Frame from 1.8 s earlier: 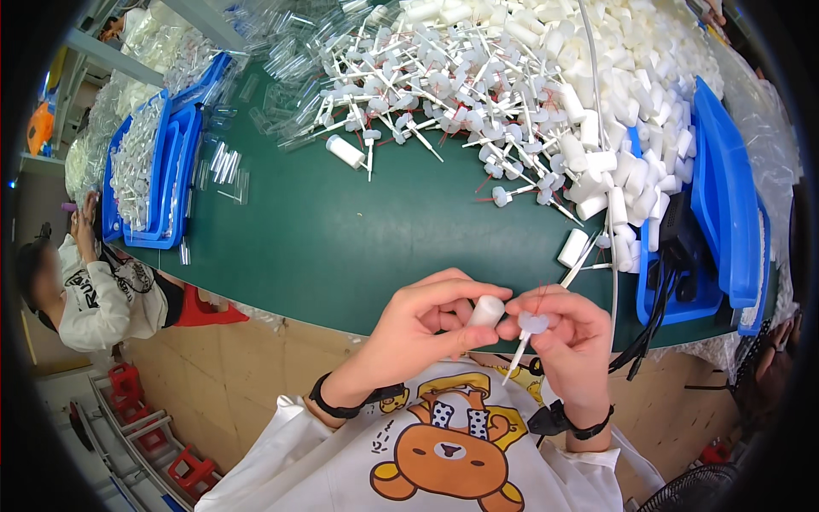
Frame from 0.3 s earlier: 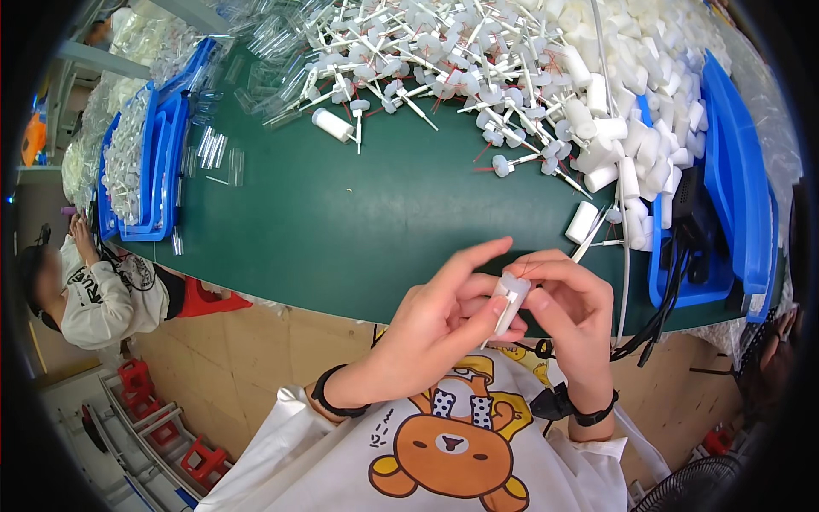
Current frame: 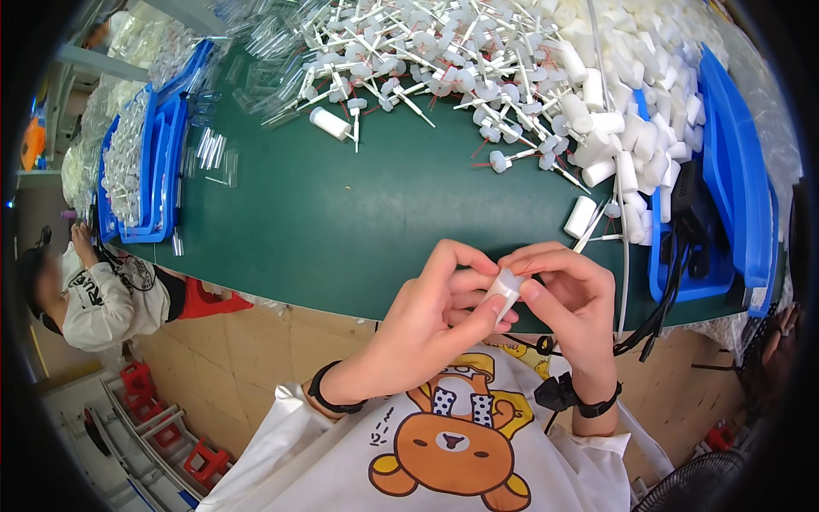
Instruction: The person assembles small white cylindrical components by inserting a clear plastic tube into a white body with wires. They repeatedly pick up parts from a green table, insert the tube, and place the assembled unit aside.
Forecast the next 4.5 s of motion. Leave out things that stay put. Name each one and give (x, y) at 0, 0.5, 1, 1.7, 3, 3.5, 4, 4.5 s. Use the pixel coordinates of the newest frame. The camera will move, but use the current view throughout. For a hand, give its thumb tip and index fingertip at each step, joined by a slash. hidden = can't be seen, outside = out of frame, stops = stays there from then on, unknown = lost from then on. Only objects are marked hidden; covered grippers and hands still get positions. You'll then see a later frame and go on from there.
white cylinder body: (500, 300) (508, 289) (519, 295) (493, 314) (493, 374) (484, 355) (470, 358) (463, 363)
grey cap with stem and red wires: (509, 280) (513, 286) (531, 291) (527, 322) (525, 367) (519, 349) (509, 350) (500, 355)
clear plastic tube: hidden hidden hidden (272, 251) (453, 378) (447, 364) (441, 367) (434, 369)
left hand: (503, 300)/(488, 271) (494, 302)/(498, 272) (291, 231)/(284, 195) (274, 271)/(276, 205) (466, 403)/(465, 397) (470, 382)/(471, 360) (480, 380)/(486, 359) (478, 383)/(486, 369)
right hand: (520, 292)/(516, 269) (490, 335)/(510, 255) (493, 304)/(500, 251) (474, 333)/(484, 298) (473, 399)/(484, 368) (475, 375)/(475, 337) (475, 368)/(480, 348) (490, 371)/(469, 355)

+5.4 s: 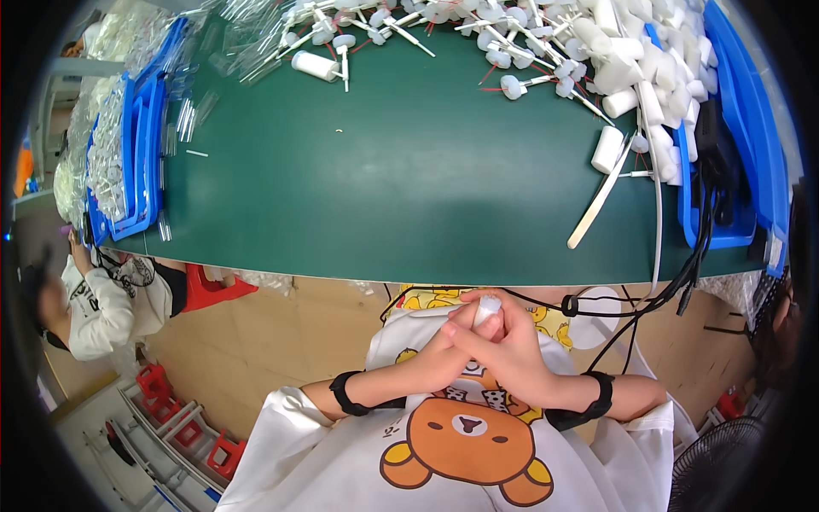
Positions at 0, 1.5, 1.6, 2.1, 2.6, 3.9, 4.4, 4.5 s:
white cylinder body: (486, 312) (448, 315) (465, 311) (474, 306) (477, 303) (469, 309) hidden hidden
grey cap with stem and red wires: (491, 303) (446, 302) (466, 299) (473, 299) (474, 297) (468, 303) hidden hidden
left hand: (496, 317)/(506, 313) (467, 312)/(470, 332) (474, 316)/(468, 333) (501, 298)/(501, 311) (502, 293)/(507, 305) (463, 319)/(483, 313) (373, 289)/(374, 277) (378, 271)/(378, 260)
right hand: (455, 330)/(461, 302) (453, 357)/(457, 311) (445, 358)/(453, 304) (462, 336)/(469, 293) (463, 331)/(463, 300) (448, 327)/(461, 313) (480, 347)/(476, 331) (472, 345)/(473, 328)

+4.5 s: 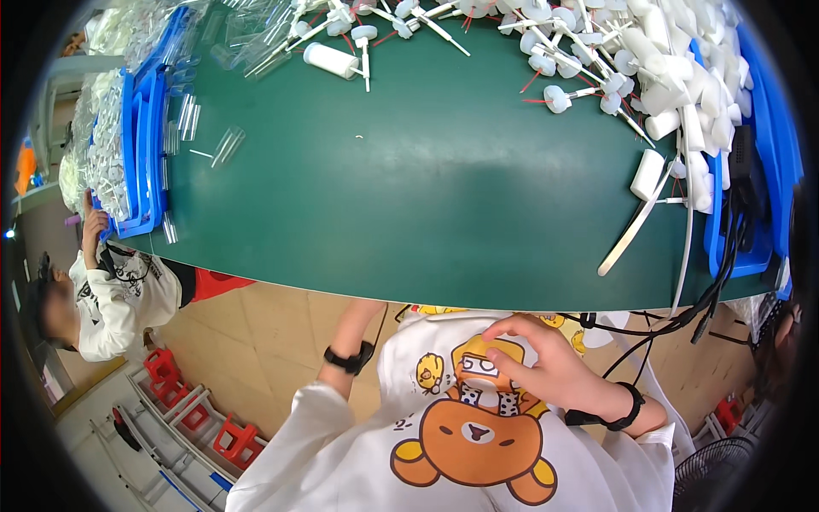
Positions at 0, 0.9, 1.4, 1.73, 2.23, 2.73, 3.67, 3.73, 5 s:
grey cap with stem and red wires: (557, 99) (557, 99) (557, 99) (557, 99) (557, 99) (557, 99) (641, 346) (648, 341) (586, 281)
clear plastic tube: (228, 145) hidden hidden hidden hidden hidden (449, 293) (444, 291) hidden
left hand: (394, 266)/(394, 255) (298, 217)/(304, 174) (563, 309)/(583, 282) (559, 248)/(551, 240) (535, 227)/(517, 240) (563, 251)/(542, 244) (548, 297)/(499, 272) (550, 304)/(497, 279) (556, 282)/(516, 275)
right hand: (492, 358)/(493, 339) (469, 417)/(465, 392) (578, 148)/(568, 107) (593, 126)/(585, 102) (654, 144)/(662, 100) (652, 139)/(656, 99) (608, 378)/(623, 319) (615, 376)/(630, 313) (565, 308)/(579, 264)

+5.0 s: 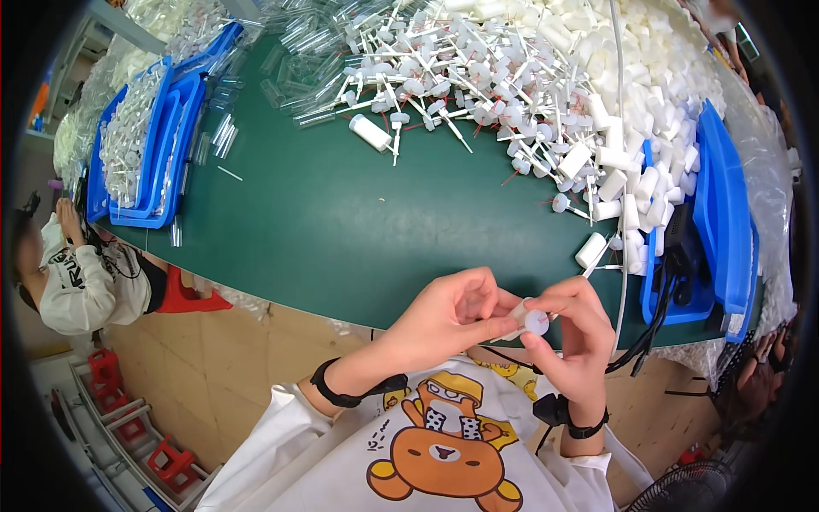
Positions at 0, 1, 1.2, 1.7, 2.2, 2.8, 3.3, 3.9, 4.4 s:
white cylinder body: (517, 320) (513, 334) (514, 332) (583, 328) (531, 352) (529, 344) (511, 352) (461, 380) (460, 355)
grey cap with stem and red wires: (536, 323) (529, 321) (531, 323) (610, 328) (556, 357) (558, 339) (537, 341) (471, 372) (467, 346)
clear plastic tube: hidden (469, 345) (464, 338) (459, 320) (494, 349) (500, 350) (485, 362) hidden hidden
left hand: (513, 320)/(484, 315) (511, 351)/(483, 335) (511, 348)/(485, 334) (491, 319)/(473, 315) (497, 357)/(514, 323) (517, 368)/(528, 335) (525, 373)/(520, 349) (471, 390)/(475, 393) (471, 357)/(471, 356)
right hand: (520, 340)/(530, 306) (533, 336)/(528, 307) (532, 344)/(530, 306) (554, 344)/(573, 310) (518, 361)/(532, 335) (528, 352)/(540, 333) (534, 351)/(517, 334) (462, 387)/(452, 355) (436, 352)/(437, 353)

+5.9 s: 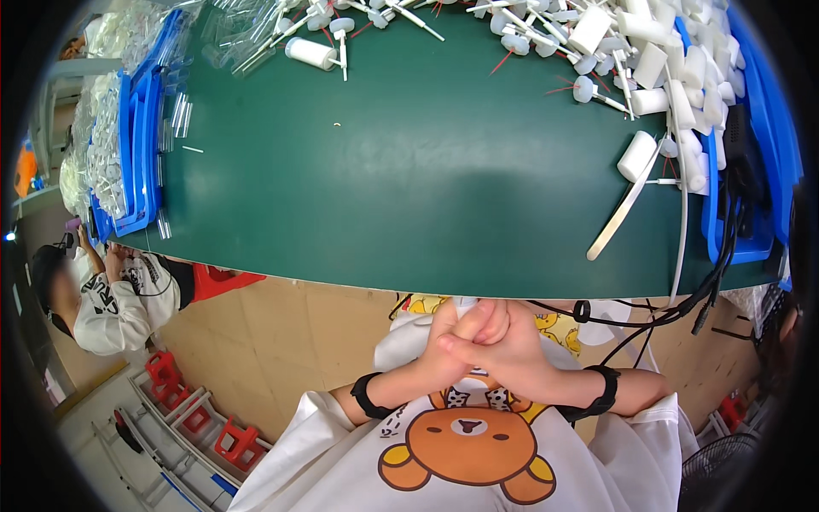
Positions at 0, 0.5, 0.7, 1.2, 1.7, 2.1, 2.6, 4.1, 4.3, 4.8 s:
white cylinder body: (466, 307) (416, 311) hidden hidden hidden hidden hidden hidden hidden hidden
grey cap with stem and red wires: (465, 301) (422, 305) hidden hidden hidden hidden hidden hidden hidden hidden
white cylinder body: (636, 155) (636, 155) (636, 155) (636, 155) (647, 144) (596, 192) (489, 212) (502, 260) (507, 275) (524, 274)
grey cap with stem and red wires: (584, 88) (584, 88) (584, 88) (584, 88) (584, 88) (584, 88) (584, 91) (532, 273) (543, 289) (543, 246)
left hand: (488, 297)/(479, 328) (427, 313)/(437, 315) (373, 270)/(373, 254) (390, 281)/(390, 269) (539, 287)/(555, 266) (541, 242)/(557, 176) (490, 221)/(504, 166) (501, 272)/(520, 230) (510, 281)/(527, 248) (523, 289)/(535, 219)
right hand: (445, 343)/(470, 326) (446, 361)/(452, 332) (496, 377)/(498, 344) (603, 280)/(603, 254) (653, 183)/(637, 139) (606, 206)/(599, 184) (591, 120)/(594, 85) (532, 304)/(531, 254) (546, 316)/(538, 274) (530, 266)/(553, 243)

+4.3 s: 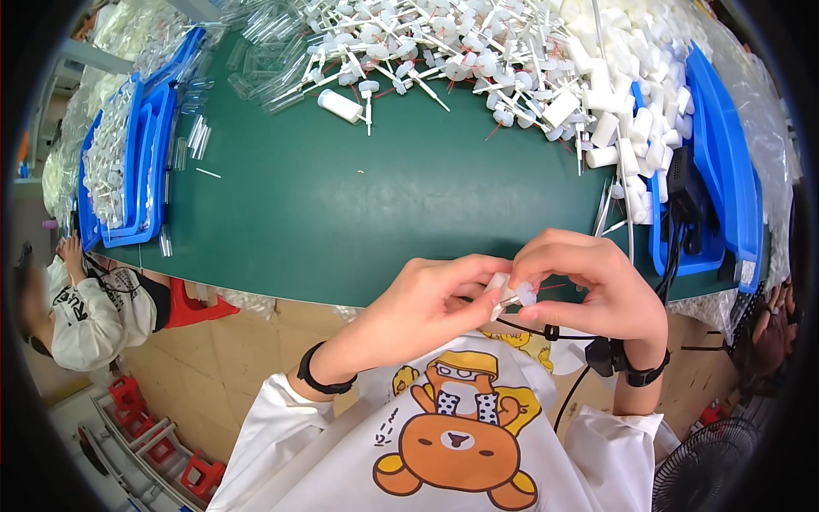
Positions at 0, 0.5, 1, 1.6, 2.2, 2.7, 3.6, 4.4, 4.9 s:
white cylinder body: (496, 289) (507, 289) (508, 260) (547, 251) (546, 272) (516, 289) (449, 283) (570, 281) (524, 303)
grey cap with stem and red wires: (525, 294) (520, 268) (516, 243) (580, 233) (587, 263) (559, 294) (481, 274) (607, 278) (562, 297)
clear plastic tube: hidden hidden hidden hidden hidden (430, 289) (405, 297) (513, 290) (493, 311)
clear plastic tube: hidden hidden hidden hidden (261, 142) (261, 142) (261, 142) (529, 185) (536, 195)
left hand: (498, 295)/(508, 272) (507, 301)/(514, 250) (501, 278)/(496, 262) (277, 98)/(285, 72) (238, 94)/(230, 76) (439, 314)/(446, 273) (404, 316)/(377, 253) (481, 237)/(479, 166) (515, 325)/(520, 279)
right hand: (527, 317)/(519, 286) (511, 285)/(527, 269) (513, 293)/(511, 250) (539, 276)/(553, 216) (536, 299)/(554, 241) (504, 314)/(522, 269) (445, 297)/(449, 262) (553, 299)/(575, 260) (527, 316)/(535, 283)

